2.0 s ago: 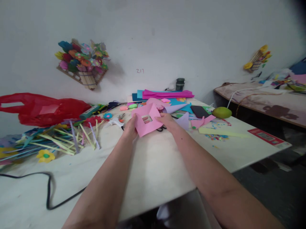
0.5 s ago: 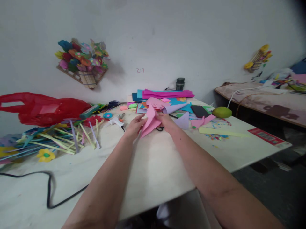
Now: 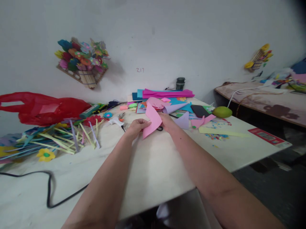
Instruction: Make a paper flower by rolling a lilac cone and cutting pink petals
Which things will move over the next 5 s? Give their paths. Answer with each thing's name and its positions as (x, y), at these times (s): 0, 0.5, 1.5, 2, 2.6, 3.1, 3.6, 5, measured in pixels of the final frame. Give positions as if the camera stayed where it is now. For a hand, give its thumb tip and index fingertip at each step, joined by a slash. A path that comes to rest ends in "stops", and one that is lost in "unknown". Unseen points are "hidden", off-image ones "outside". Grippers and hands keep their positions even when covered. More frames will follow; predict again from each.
pink paper square with center cutout: (153, 121) (150, 123) (149, 119) (149, 121) (149, 121) (148, 119) (149, 116) (151, 118)
left hand: (153, 124)/(148, 125) (150, 119)/(146, 122) (147, 117)/(143, 121) (147, 118)/(142, 121) (145, 117)/(141, 121) (143, 115)/(141, 114) (144, 116)/(140, 117) (146, 120)/(143, 122)
right hand: (153, 113)/(152, 115) (152, 114)/(151, 115) (152, 114)/(152, 116) (150, 117)/(153, 121) (148, 121)/(154, 123) (149, 118)/(153, 122) (151, 115)/(152, 118) (153, 112)/(154, 110)

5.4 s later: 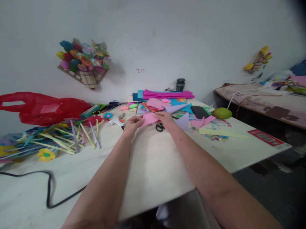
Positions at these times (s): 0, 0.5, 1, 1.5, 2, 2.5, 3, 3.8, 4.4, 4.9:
pink paper square with center cutout: (150, 119) (149, 118) (150, 120) (152, 122) (152, 122) (152, 121) (147, 120) (143, 118) (141, 119) (140, 119)
right hand: (152, 114)/(152, 114) (152, 113)/(153, 114) (153, 115)/(153, 115) (153, 117)/(153, 118) (152, 116)/(153, 117) (152, 116)/(153, 117) (149, 117)/(152, 120) (150, 117)/(150, 121) (160, 126)/(160, 124) (160, 124)/(159, 123)

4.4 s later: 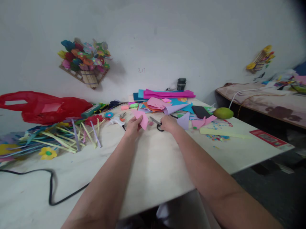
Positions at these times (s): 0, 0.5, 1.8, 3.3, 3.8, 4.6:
pink paper square with center cutout: (142, 118) (141, 118) (141, 120) (143, 118) (143, 117) (148, 112)
black-handled scissors: (158, 123) (158, 121) (151, 122) (152, 119) (166, 123) hidden
left hand: (144, 115)/(143, 116) (142, 115)/(142, 115) (141, 115)/(140, 115) (140, 114)/(142, 115) (141, 113)/(141, 112) (142, 115)/(137, 111)
right hand: (161, 126)/(161, 123) (161, 123)/(160, 123) (147, 125)/(150, 125) (148, 121)/(149, 112) (148, 123)/(143, 119) (150, 113)/(148, 114)

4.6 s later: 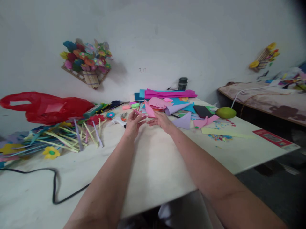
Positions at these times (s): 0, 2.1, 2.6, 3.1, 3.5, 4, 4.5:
pink paper square with center cutout: (150, 111) (144, 116) (143, 116) (145, 118) (153, 117) (147, 116) (146, 116)
right hand: (151, 113)/(150, 114) (150, 115)/(148, 116) (150, 122)/(145, 119) (150, 121)/(148, 119) (154, 115)/(154, 116) stops

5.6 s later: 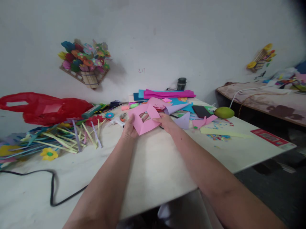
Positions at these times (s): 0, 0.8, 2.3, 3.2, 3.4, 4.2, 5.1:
pink paper square with center cutout: (145, 119) (149, 121) (152, 131) (144, 119) (143, 118) (142, 117) (140, 116)
black-handled scissors: (162, 127) (162, 127) (162, 127) (162, 127) (160, 123) (160, 121) (154, 117)
left hand: (135, 113)/(141, 109) (140, 115)/(148, 114) (150, 125)/(149, 126) (139, 117)/(141, 116) (138, 117)/(140, 116) (135, 118)/(137, 115) (135, 117)/(134, 114)
right hand: (151, 120)/(153, 116) (153, 118)/(155, 116) (153, 122)/(151, 119) (162, 118)/(161, 117) (163, 123)/(161, 119) (164, 123)/(163, 120) (152, 117)/(154, 119)

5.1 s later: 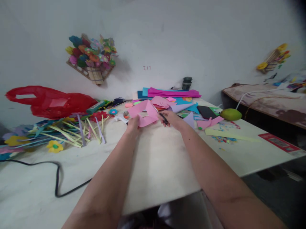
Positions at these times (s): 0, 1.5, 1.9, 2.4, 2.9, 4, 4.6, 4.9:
pink paper square with center cutout: (144, 114) (150, 116) (148, 116) stops
black-handled scissors: (160, 114) (164, 116) (159, 118) (154, 121) (152, 122) stops
left hand: (139, 115)/(138, 112) (143, 116)/(145, 114) (140, 112)/(142, 114) (138, 112)/(140, 113) (138, 112)/(139, 113) (138, 113)/(138, 111) (139, 114)/(140, 110) (139, 113)/(142, 110)
right hand: (156, 116)/(158, 117) (165, 112)/(160, 117) (160, 115)/(159, 122) (151, 125)/(154, 127) (151, 129)/(153, 127) (150, 130)/(155, 127) (150, 128)/(155, 124) (151, 129)/(156, 123)

